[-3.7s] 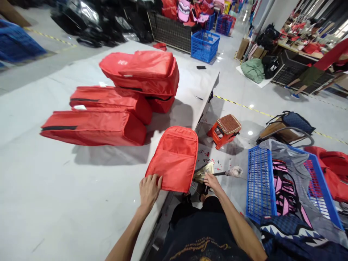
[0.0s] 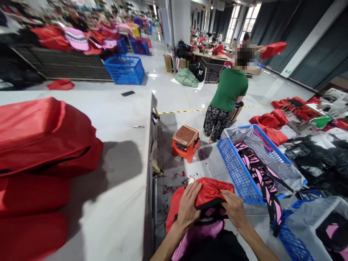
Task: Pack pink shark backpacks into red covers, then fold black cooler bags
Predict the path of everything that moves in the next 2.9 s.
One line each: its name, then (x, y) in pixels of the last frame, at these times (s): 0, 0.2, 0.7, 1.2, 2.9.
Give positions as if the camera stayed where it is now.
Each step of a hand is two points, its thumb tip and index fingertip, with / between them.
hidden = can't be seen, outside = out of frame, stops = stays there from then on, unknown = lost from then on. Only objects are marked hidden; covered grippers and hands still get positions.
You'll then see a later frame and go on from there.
pink shark backpack with red lining: (200, 214) (198, 201) (198, 194) (200, 201) (199, 211)
left hand: (200, 202)/(201, 184) (195, 185)/(196, 182) unknown
right hand: (221, 197)/(216, 194) (209, 176)/(214, 182) (198, 160)/(207, 165) (214, 162)/(212, 172) (208, 167)/(210, 174)

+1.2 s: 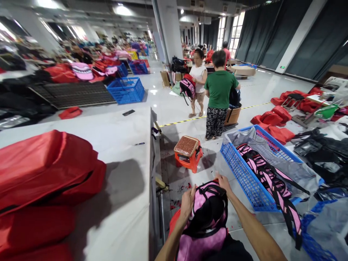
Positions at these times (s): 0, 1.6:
pink shark backpack with red lining: (203, 220) (204, 232)
left hand: (197, 184)/(193, 197) (174, 208)/(174, 225)

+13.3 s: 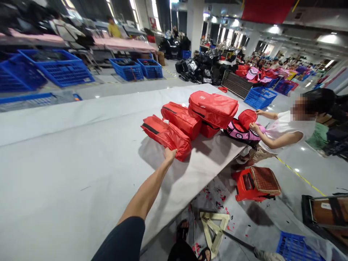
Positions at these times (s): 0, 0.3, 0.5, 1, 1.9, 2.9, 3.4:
pink shark backpack with red lining: (167, 137) (191, 179) (207, 216) (218, 192) (211, 192) (211, 208) outside
left hand: (176, 149)/(174, 149) (187, 205)/(186, 197) (190, 253)/(193, 242) (196, 240)/(192, 212) (189, 200)/(185, 207) (200, 222)/(203, 224) outside

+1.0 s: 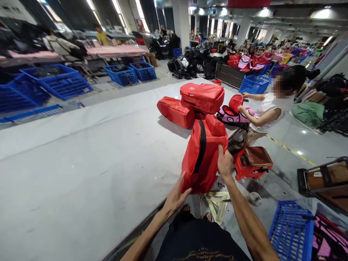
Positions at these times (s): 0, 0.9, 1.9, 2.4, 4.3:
pink shark backpack with red lining: (203, 154) (198, 155) (201, 170) (226, 202) (239, 201)
left hand: (189, 188)/(186, 172) (182, 162)/(179, 168) (195, 183)/(198, 185) (226, 216)/(234, 221) (255, 181)/(244, 183)
right hand: (220, 146)/(217, 155) (209, 151)/(216, 141) (211, 176)/(216, 161) (259, 225)/(260, 218) (281, 209)/(269, 214)

